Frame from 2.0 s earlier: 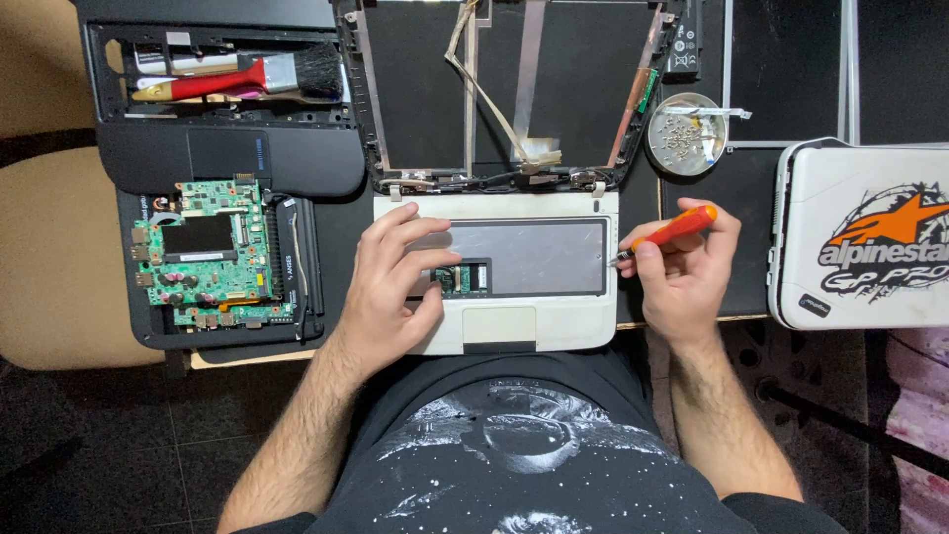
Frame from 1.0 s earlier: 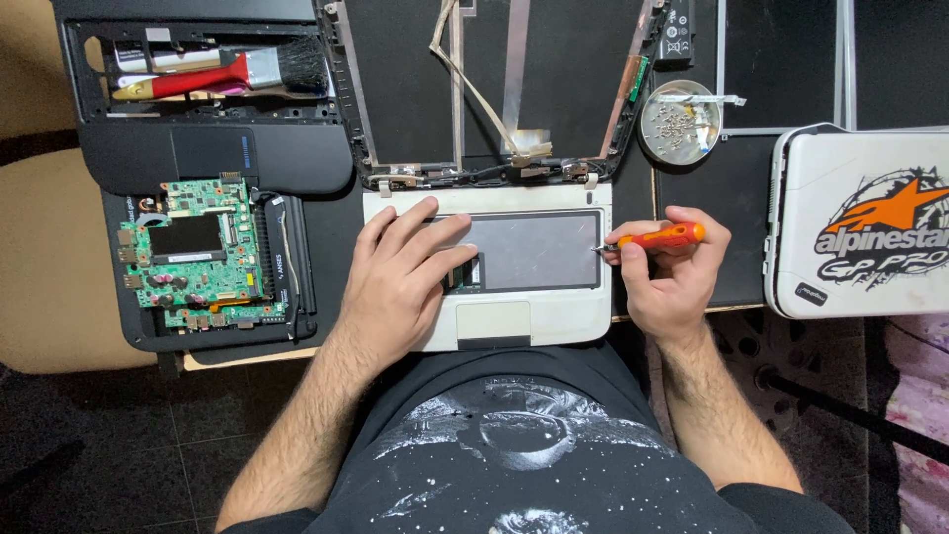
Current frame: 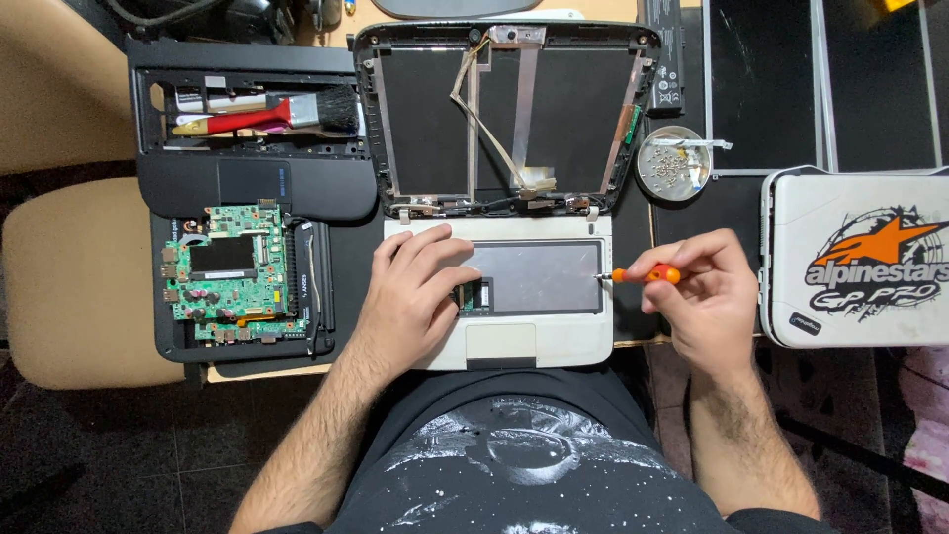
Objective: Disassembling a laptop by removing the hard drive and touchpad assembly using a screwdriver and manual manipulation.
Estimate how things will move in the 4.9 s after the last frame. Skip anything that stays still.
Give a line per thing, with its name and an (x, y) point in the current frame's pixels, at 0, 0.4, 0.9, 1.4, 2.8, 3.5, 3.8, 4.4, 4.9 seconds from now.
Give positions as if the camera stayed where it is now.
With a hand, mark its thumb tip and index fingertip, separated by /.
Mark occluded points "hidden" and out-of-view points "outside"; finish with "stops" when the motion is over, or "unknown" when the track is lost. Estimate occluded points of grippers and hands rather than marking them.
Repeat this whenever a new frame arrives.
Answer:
orange-handled screwdriver: (644, 274) (641, 274) (638, 270) (639, 267) (647, 255) (640, 264) (637, 271) (647, 255) (735, 192)
right hand: (645, 282)/(672, 261) (649, 277)/(663, 261) (665, 263)/(644, 258) (668, 265)/(659, 241) (679, 257)/(662, 228) (672, 265)/(640, 246) (656, 272)/(641, 258) (681, 252)/(651, 227) (694, 181)/(708, 174)

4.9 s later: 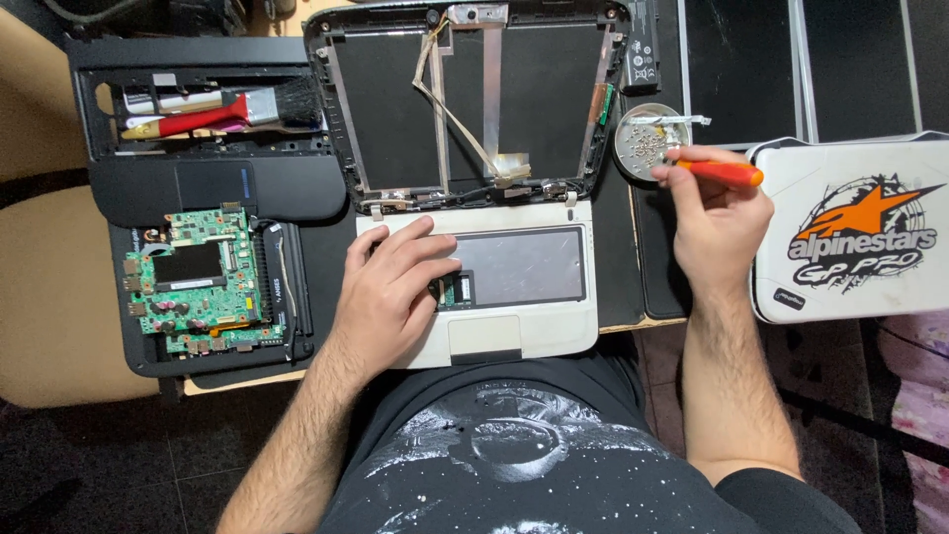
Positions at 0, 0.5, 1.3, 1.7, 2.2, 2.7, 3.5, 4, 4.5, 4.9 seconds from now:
orange-handled screwdriver: (715, 171) (738, 167) (664, 234) (674, 244) (767, 223) (701, 7) outside (545, 68) (535, 83) (682, 73)
black-edged metal cover plate: (495, 268) (495, 268) (500, 279) (507, 249) (775, 97) (513, 92) (467, 78) (463, 88) stops
white laptop with dark gray lid: (474, 212) (474, 212) (474, 212) (474, 212) (489, 267) stops
left hand: (416, 287)/(458, 268) (421, 292)/(456, 270) (416, 291)/(448, 273) (341, 193)/(308, 137) (271, 217)/(345, 257) (294, 235)/(366, 262) (291, 224)/(380, 215) (285, 228)/(380, 172) (276, 217)/(385, 174) (295, 291)/(376, 215)
right hand: (672, 162)/(687, 153) (713, 151)/(704, 142) (601, 267)/(638, 256) (607, 273)/(651, 264) (721, 232)/(736, 238) (624, 55)/(663, 35) (569, 47)/(605, 21) (519, 156)/(547, 74) (522, 153)/(551, 109) (629, 82)/(621, 116)

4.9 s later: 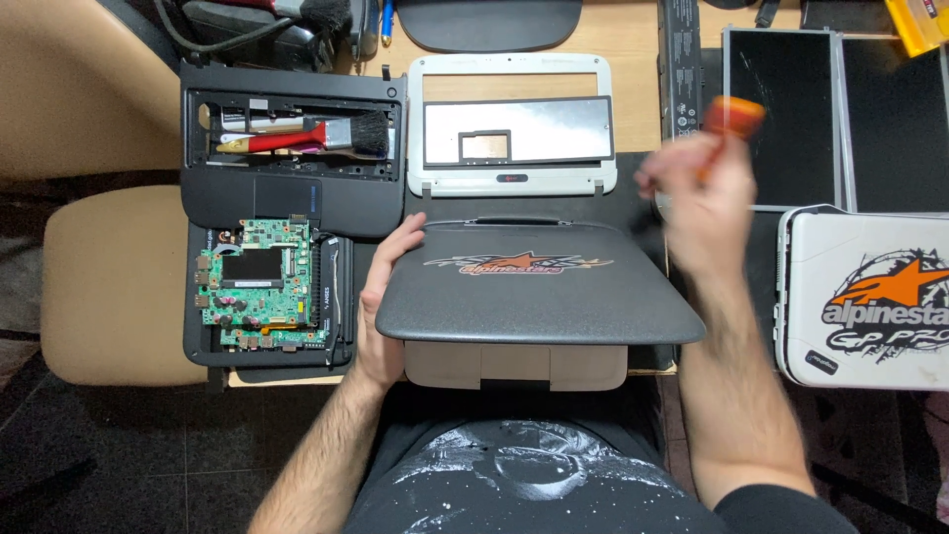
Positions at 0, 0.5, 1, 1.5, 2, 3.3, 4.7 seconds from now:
orange-handled screwdriver: (724, 133) (705, 323) (642, 318) (616, 254) (681, 245) (645, 268) (649, 258)
white laptop with dark gray lid: (526, 292) (522, 294) (518, 246) stops
left hand: (352, 296)/(426, 236) (378, 264)/(418, 234) (384, 156)/(395, 190) (489, 257)/(482, 216) (471, 256)/(480, 214) (425, 272)/(429, 266) (426, 274)/(426, 262)
right hand: (673, 137)/(662, 167) (681, 320)/(665, 317) (606, 314)/(615, 328) (599, 249)/(603, 243) (658, 257)/(640, 273) (625, 272)/(668, 252) (657, 248)/(662, 242)

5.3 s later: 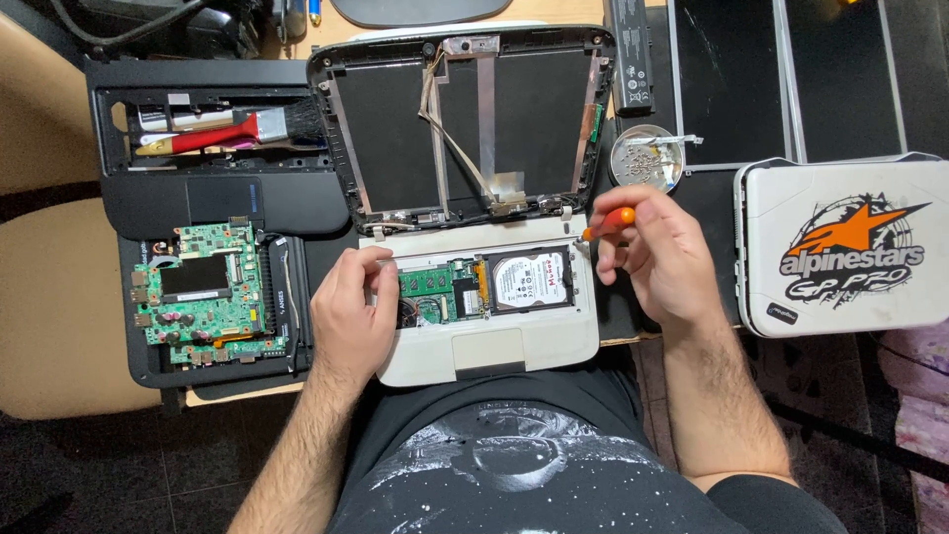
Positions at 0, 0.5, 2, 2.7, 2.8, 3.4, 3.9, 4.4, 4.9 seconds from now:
orange-handled screwdriver: (611, 223) (615, 230) (643, 213) (728, 184) (733, 191) (621, 241) (611, 242) (613, 247) (601, 241)
right hand: (644, 201)/(600, 203) (614, 223)/(616, 210) (673, 211)/(655, 184) (696, 172)/(694, 166) (694, 179)/(695, 172) (586, 245)/(587, 244) (581, 255)/(586, 223) (594, 249)/(613, 228) (617, 233)/(616, 229)

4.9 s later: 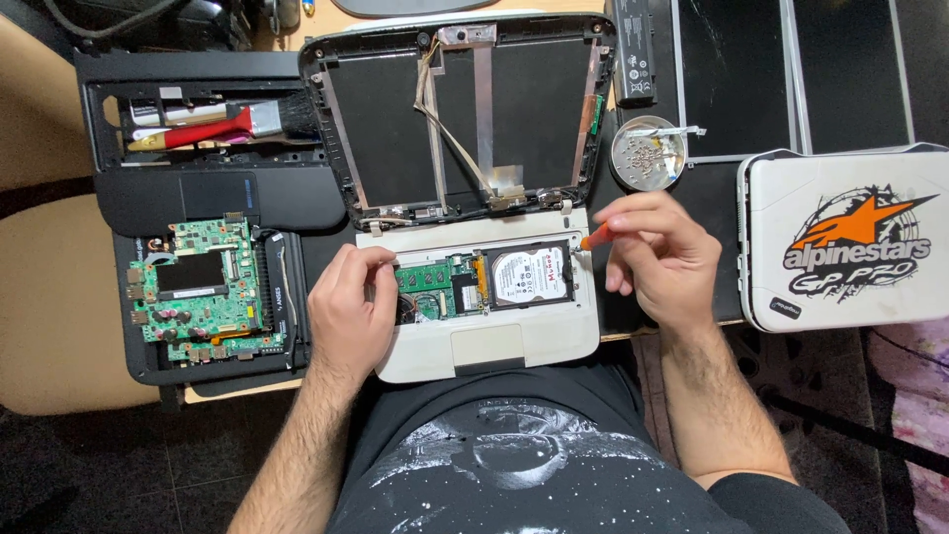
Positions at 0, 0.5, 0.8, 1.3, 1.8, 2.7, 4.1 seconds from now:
orange-handled screwdriver: (602, 236) (614, 237) (612, 229) (610, 231) (610, 227) (618, 224) (612, 238)
right hand: (618, 227)/(617, 224) (637, 219)/(628, 213) (641, 207)/(609, 203) (623, 220)/(614, 210) (641, 214)/(599, 198) (621, 221)/(613, 181) (645, 222)/(604, 216)

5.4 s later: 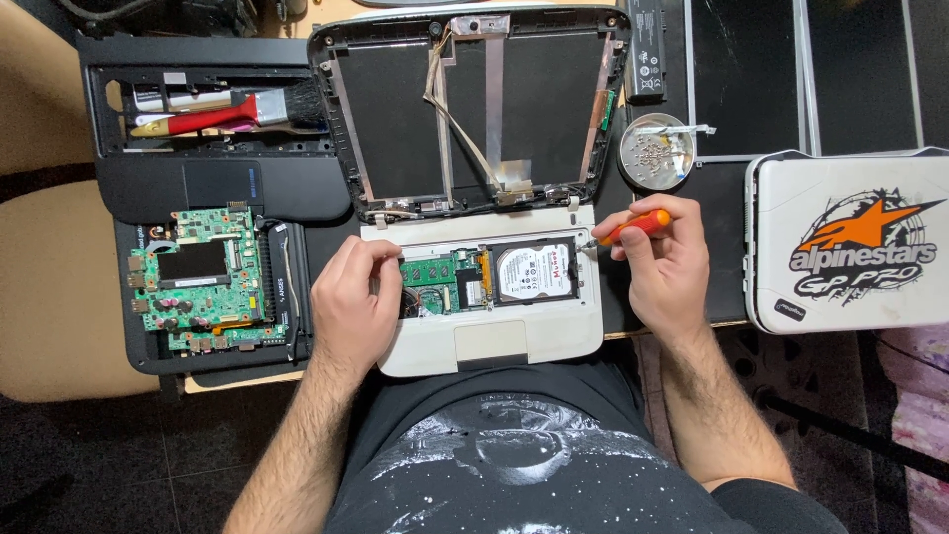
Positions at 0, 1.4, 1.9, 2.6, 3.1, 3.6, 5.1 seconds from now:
orange-handled screwdriver: (632, 228) (732, 173) (630, 266) (604, 287) (625, 283) (629, 281) (632, 270)
left hand: (386, 256)/(397, 255) (567, 267)/(561, 266) (565, 283)/(569, 250) stops
right hand: (626, 223)/(634, 209) (696, 155)/(690, 158) (609, 274)/(659, 242) (617, 298)/(613, 283) (647, 281)/(624, 273) (647, 287)/(643, 265) (635, 266)/(632, 259)

